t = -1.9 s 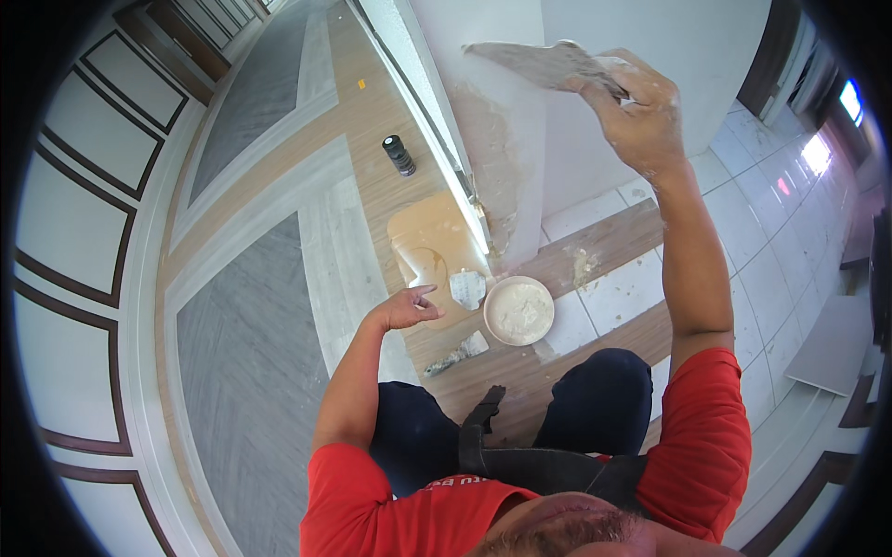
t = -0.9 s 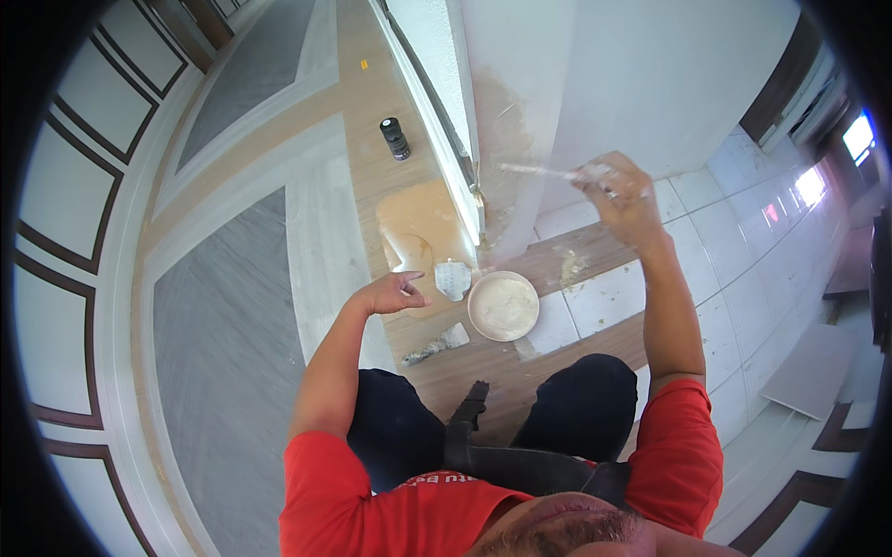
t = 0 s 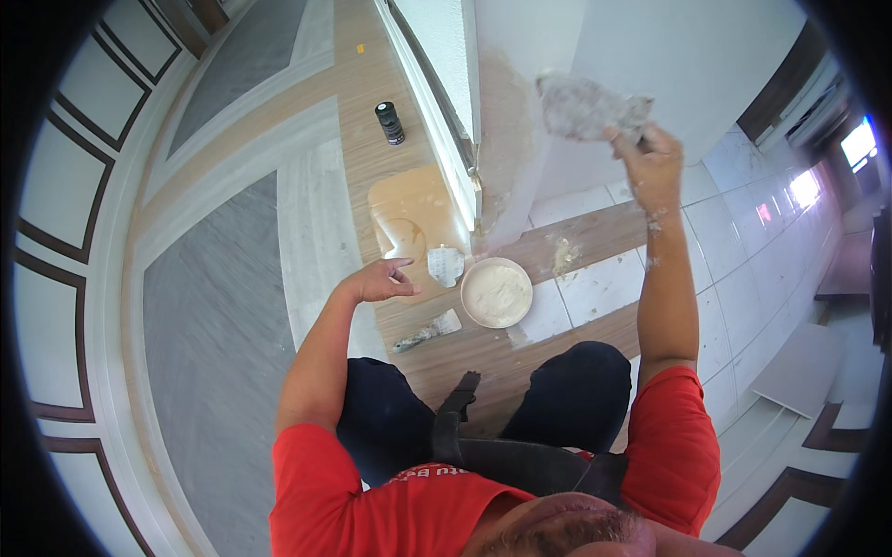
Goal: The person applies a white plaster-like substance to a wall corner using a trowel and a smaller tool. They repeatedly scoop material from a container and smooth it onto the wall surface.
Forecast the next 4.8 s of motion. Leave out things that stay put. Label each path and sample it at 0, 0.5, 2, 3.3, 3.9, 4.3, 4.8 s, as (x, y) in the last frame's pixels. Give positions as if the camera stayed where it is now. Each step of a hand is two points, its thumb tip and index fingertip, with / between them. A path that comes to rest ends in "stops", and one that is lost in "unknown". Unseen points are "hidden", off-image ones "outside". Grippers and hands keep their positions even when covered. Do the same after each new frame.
wide plaster-covered trowel: (591, 109) (510, 157) (530, 150) (497, 145) (542, 109) (522, 154) (557, 103)
right hand: (605, 130)/(610, 129) (527, 167)/(544, 180) (554, 160)/(551, 147) (515, 159)/(523, 170) (555, 127)/(568, 152) (555, 164)/(554, 157) (582, 118)/(582, 110)

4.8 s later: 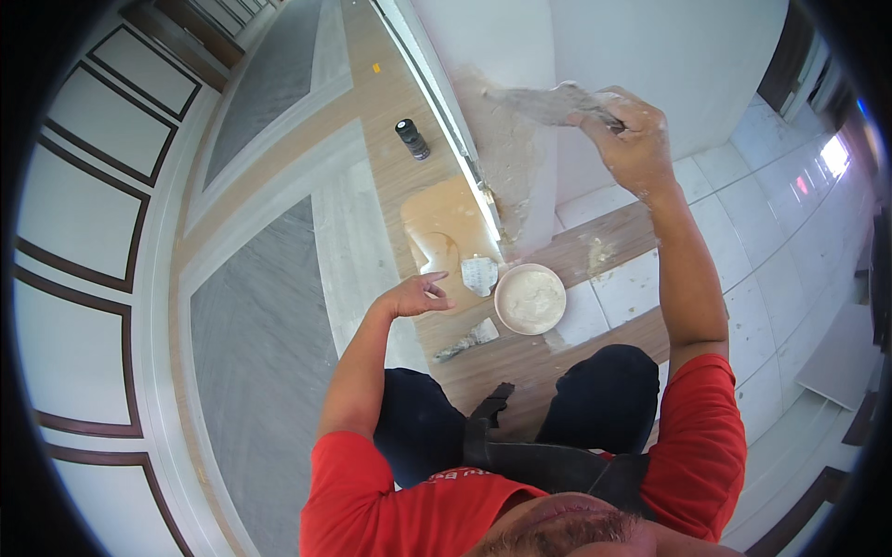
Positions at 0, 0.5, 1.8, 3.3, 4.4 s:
wide plaster-covered trowel: (551, 104) (558, 97) (551, 191) (540, 204) (540, 199)
left hand: (455, 306)/(443, 274) (454, 305)/(443, 270) (452, 291)/(438, 261) (499, 256)/(453, 189) (461, 218)/(444, 185)
right hand: (579, 116)/(578, 107) (585, 109)/(582, 94) (558, 200)/(559, 188) (546, 214)/(549, 210) (556, 204)/(562, 199)

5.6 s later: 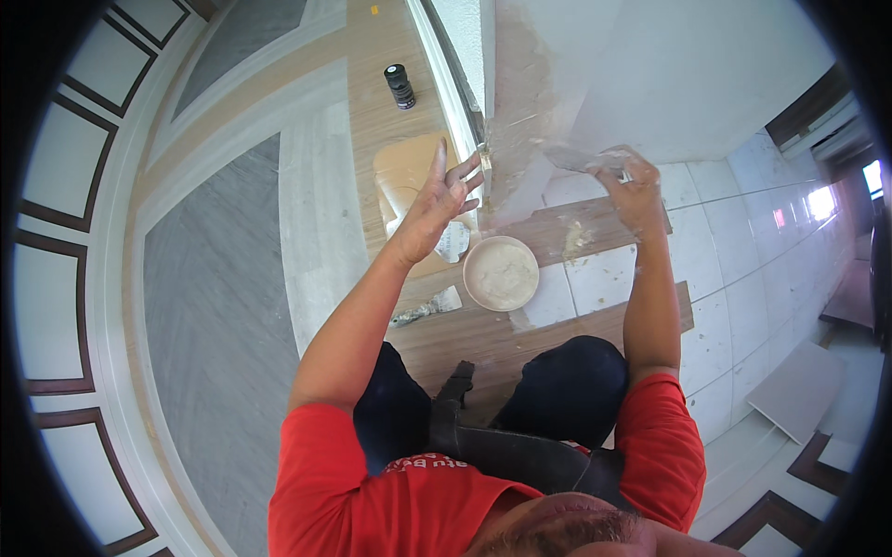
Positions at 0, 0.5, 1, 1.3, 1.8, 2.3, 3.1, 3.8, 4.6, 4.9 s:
wide plaster-covered trowel: (581, 159) (543, 149) (576, 128) (624, 137) (528, 265) (511, 285) (504, 291) (519, 287) (524, 181) (540, 146)
left hand: (459, 180)/(440, 142) (465, 183)/(446, 140) (464, 184)/(445, 141) (465, 184)/(447, 141) (460, 181)/(450, 142) (461, 182)/(452, 142) (443, 174)/(450, 142) (434, 171)/(449, 143) (428, 162)/(444, 141) (428, 165)/(443, 142)
right hand: (594, 164)/(594, 155) (558, 160)/(559, 146) (589, 140)/(592, 130) (626, 153)/(633, 146) (536, 264)/(537, 256) (515, 277)/(514, 277) (515, 301)/(506, 296) (541, 307)/(528, 294) (546, 186)/(544, 177) (566, 149)/(568, 140)

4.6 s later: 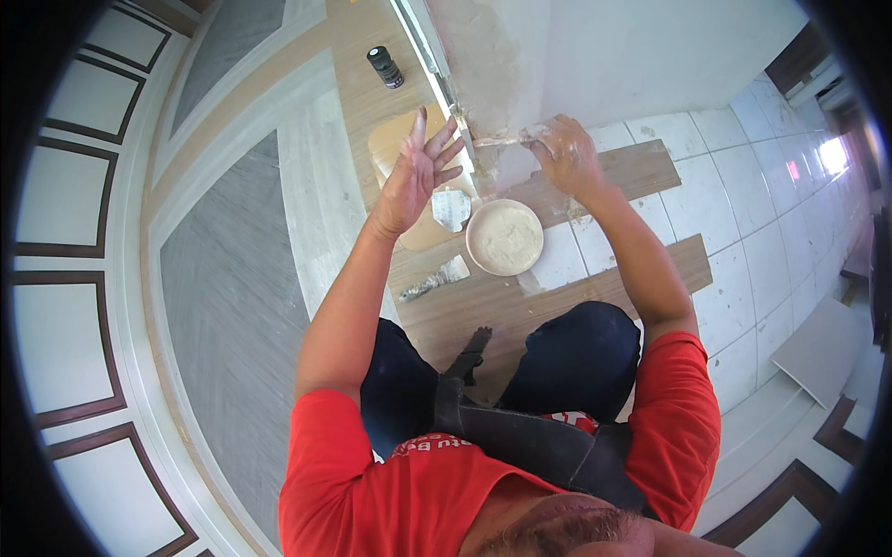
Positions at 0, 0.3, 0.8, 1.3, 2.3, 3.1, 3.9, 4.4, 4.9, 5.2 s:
wide plaster-covered trowel: (509, 141) (517, 102) (527, 190) (513, 188) (523, 130) (546, 124) (526, 136) (532, 150) (526, 152) (527, 169)
left hand: (398, 132)/(421, 112) (398, 135)/(420, 112) (400, 135)/(422, 113) (399, 137)/(421, 115) (399, 134)/(425, 114) (395, 138)/(420, 115) (398, 135)/(425, 114) (460, 209)/(442, 193) (468, 255)/(465, 251) (470, 259)/(467, 258)
right hand: (533, 142)/(529, 134) (544, 101)/(545, 92) (543, 203)/(536, 198) (528, 207)/(517, 196) (554, 138)/(548, 129) (559, 133)/(562, 125) (556, 145)/(546, 136) (548, 160)/(551, 149) (539, 153)/(543, 147) (548, 181)/(542, 171)

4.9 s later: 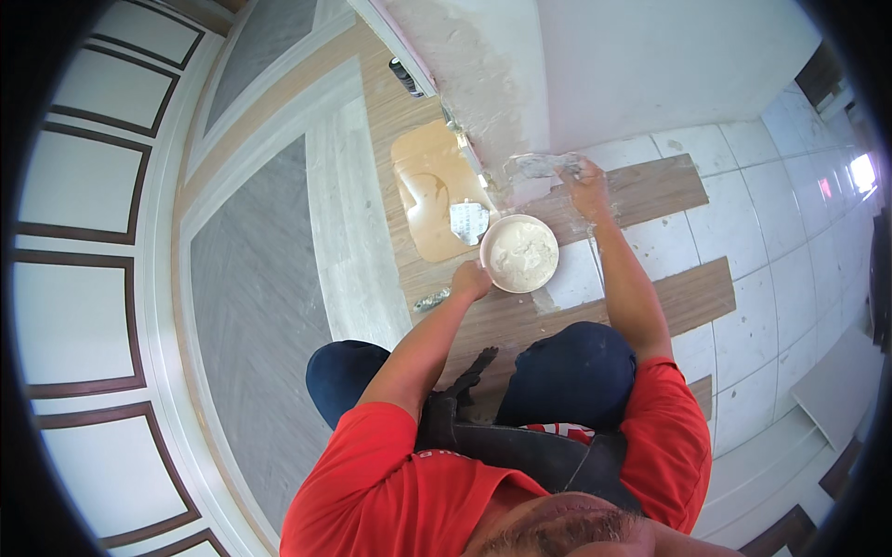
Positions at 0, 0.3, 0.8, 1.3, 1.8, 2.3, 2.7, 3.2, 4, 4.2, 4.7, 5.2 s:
wide plaster-covered trowel: (545, 166) (544, 184) (531, 172) (536, 164) (516, 161) (527, 150) (527, 179) (519, 154) (518, 148) (512, 145) (561, 132) (517, 154)
pink bowl of white plaster: (519, 253) (520, 255) (505, 276) stops
left hand: (487, 268)/(484, 264) (488, 272)/(485, 271) (472, 293)/(461, 286) (365, 293)/(351, 262) (354, 282)/(339, 269) (360, 278)/(344, 263) (366, 274)/(350, 257) (364, 276)/(347, 258) (367, 276)/(347, 257) stops
right hand: (557, 168)/(563, 161) (565, 198)/(560, 186) (563, 193)/(545, 173) (556, 169)/(560, 161) (528, 165)/(530, 159) (542, 158)/(549, 149) (557, 185)/(545, 176) (549, 163)/(536, 155) (535, 152)/(537, 145) (526, 151)/(527, 145) (571, 139)/(572, 129) (547, 162)/(534, 155)

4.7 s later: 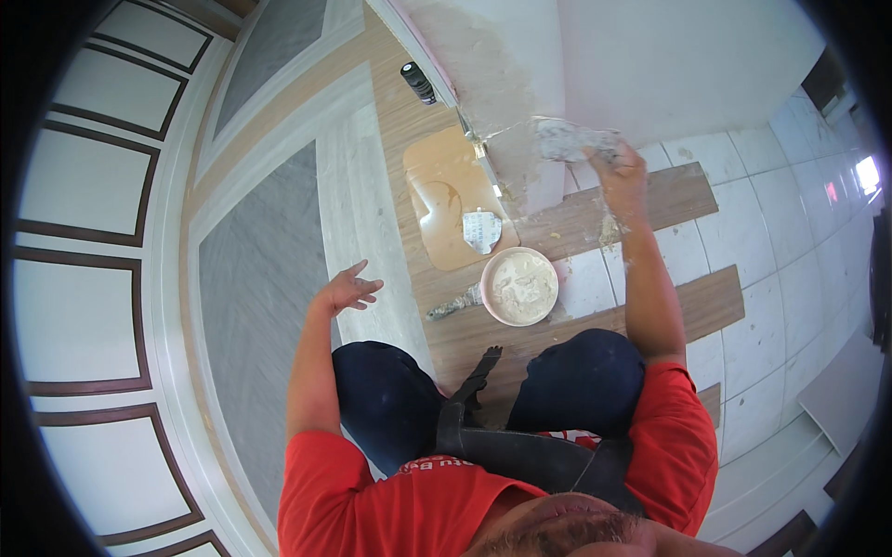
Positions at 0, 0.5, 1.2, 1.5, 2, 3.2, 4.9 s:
wide plaster-covered trowel: (574, 142) (531, 164) (571, 103) (532, 130) (522, 143) (577, 104) (562, 283)
left hand: (382, 283)/(362, 263) (381, 282)/(362, 260) (380, 284)/(360, 262) (382, 282)/(363, 260) (382, 284)/(363, 261) (384, 284)/(363, 261) (399, 284)/(387, 253)
right hand: (584, 149)/(585, 139) (562, 173)/(548, 165) (591, 118)/(590, 101) (556, 135)/(557, 120) (554, 156)/(545, 144) (593, 118)/(595, 104) (565, 271)/(570, 259)

